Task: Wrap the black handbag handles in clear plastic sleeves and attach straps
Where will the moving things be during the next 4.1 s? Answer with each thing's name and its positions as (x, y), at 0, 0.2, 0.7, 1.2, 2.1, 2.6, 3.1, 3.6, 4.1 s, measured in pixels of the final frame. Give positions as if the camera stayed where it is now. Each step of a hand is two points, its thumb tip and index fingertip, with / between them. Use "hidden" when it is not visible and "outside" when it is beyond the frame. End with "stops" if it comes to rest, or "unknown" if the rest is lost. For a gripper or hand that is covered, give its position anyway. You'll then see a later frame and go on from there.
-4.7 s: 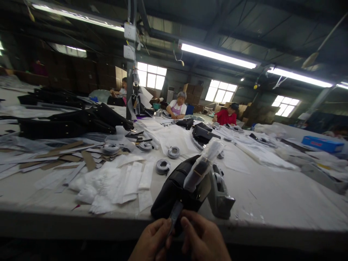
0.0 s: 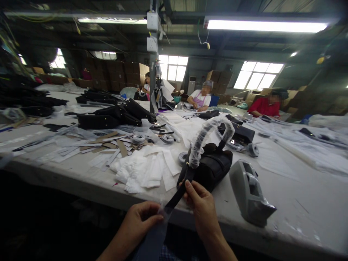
black handbag: (208, 168) (208, 169) (212, 168) (209, 166) (211, 165) (211, 166) (210, 167) (212, 166) (209, 175)
clear plastic sleeve: (157, 236) (162, 230) (184, 192) (181, 191) (179, 183) (182, 179) (183, 183) (184, 185) (185, 182)
left hand: (164, 217)/(165, 213) (169, 210)/(171, 208) (187, 172)/(187, 172) (182, 179)/(182, 179) (181, 184)/(185, 178) (185, 197)/(190, 188) (186, 186)/(184, 190) (191, 185)/(188, 186) (192, 188)/(185, 187)
right hand: (186, 182)/(181, 183) (184, 183)/(180, 186) (194, 181)/(188, 182) (187, 174)/(184, 179) (187, 170)/(188, 186) (187, 174)/(191, 190) (188, 174)/(188, 187) (189, 170)/(191, 185) (276, 193)/(271, 193)

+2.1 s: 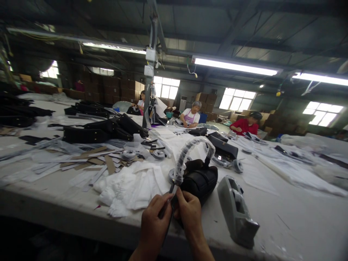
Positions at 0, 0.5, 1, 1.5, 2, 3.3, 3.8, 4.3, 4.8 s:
black handbag: (198, 182) (198, 182) (198, 183) (199, 183) (195, 193) (195, 191) (196, 187) stops
clear plastic sleeve: (168, 202) (171, 198) (172, 201) (173, 204) (175, 200) (173, 202) (172, 204) (174, 206) (176, 207)
left hand: (169, 203)/(174, 196) (174, 218)/(179, 207) (175, 205)/(173, 209) (180, 204)/(177, 206) (180, 207)/(174, 206) (179, 206)/(175, 203) (175, 209)/(176, 208) (174, 206)/(174, 219) (178, 208)/(176, 222)
right hand: (176, 187)/(177, 204) (176, 191)/(179, 209) (177, 192)/(177, 206) (178, 188)/(180, 204) (255, 208)/(253, 209) (195, 208)/(192, 215) (178, 200)/(177, 211) (177, 204)/(175, 209) (176, 205)/(174, 209)

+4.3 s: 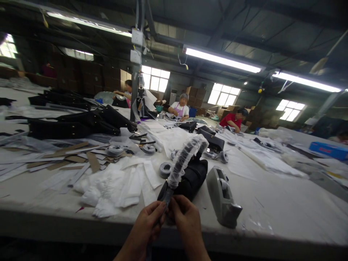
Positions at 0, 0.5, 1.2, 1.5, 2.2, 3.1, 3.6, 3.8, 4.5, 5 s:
black handbag: (189, 180) (189, 180) (189, 179) (187, 180) (185, 185) (199, 153) (190, 168) (191, 170) (195, 185) (197, 189)
coiled strap wrapped in plastic: (165, 170) (165, 170) (165, 170) (165, 170) (165, 170) (165, 170) (165, 170) (168, 164) (175, 158) (191, 154)
left hand: (167, 200)/(166, 212) (171, 202)/(168, 216) (164, 203)/(165, 213) (163, 199)/(165, 216) (167, 208)/(167, 221) (186, 156)/(185, 148) (171, 160)/(175, 161) (169, 173)/(172, 168) (171, 159)/(173, 159) (199, 160)/(197, 152)
right hand: (170, 198)/(167, 202) (169, 198)/(167, 202) (176, 192)/(161, 197) (171, 197)/(159, 201) (200, 119)/(197, 122) (202, 88)/(210, 101) (217, 128)/(216, 129) (215, 156)/(212, 157) (212, 168)/(207, 167) (206, 167)/(203, 163)

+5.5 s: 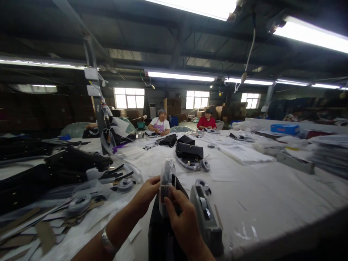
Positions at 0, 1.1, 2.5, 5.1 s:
black handbag: (167, 226) (167, 225) (161, 216) hidden
coiled strap wrapped in plastic: (165, 187) (167, 182) (160, 177) hidden
left hand: (170, 181)/(172, 183) (166, 178)/(170, 178) (159, 175)/(167, 179) unknown
right hand: (167, 198)/(166, 187) (171, 198)/(174, 182) (163, 175)/(160, 172) (46, 237)/(56, 231)

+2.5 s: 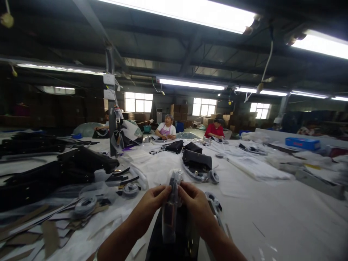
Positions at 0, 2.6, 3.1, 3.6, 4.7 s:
black handbag: (173, 233) hidden hidden (175, 200) (187, 244)
coiled strap wrapped in plastic: (174, 188) hidden hidden (177, 177) (179, 197)
brown and white cardboard strip: hidden (50, 233) (23, 216) (99, 174) (185, 199)
right hand: (177, 187)/(173, 183) (50, 238)/(60, 233) (34, 217)/(44, 216) (102, 179)/(109, 177) (191, 205)/(186, 204)

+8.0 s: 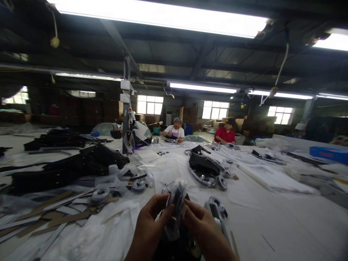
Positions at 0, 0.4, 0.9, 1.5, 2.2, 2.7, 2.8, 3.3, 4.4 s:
black handbag: (177, 241) (174, 243) (170, 252) (180, 249) (180, 253) (180, 246) (179, 245) (176, 245) (172, 247)
coiled strap wrapped in plastic: (176, 199) (178, 196) (176, 200) (181, 197) (178, 201) (173, 201) (172, 201) (171, 201) (174, 206)
brown and white cardboard strip: (183, 210) (173, 205) (170, 211) (175, 205) (176, 207) (171, 207) (170, 206) (168, 207) (172, 212)
left hand: (175, 205)/(172, 198) (176, 209)/(174, 203) (171, 210)/(173, 208) (173, 219)/(175, 197) (178, 209)/(175, 203) (174, 207)/(170, 202) (173, 208)/(169, 203) (172, 208)/(168, 203) (173, 215)/(172, 213)
right hand: (184, 205)/(175, 199) (178, 205)/(175, 201) (172, 211)/(173, 209) (178, 208)/(177, 208) (199, 211)/(191, 206) (234, 237)/(227, 241) (237, 236)/(229, 238) outside (175, 216)/(186, 192)

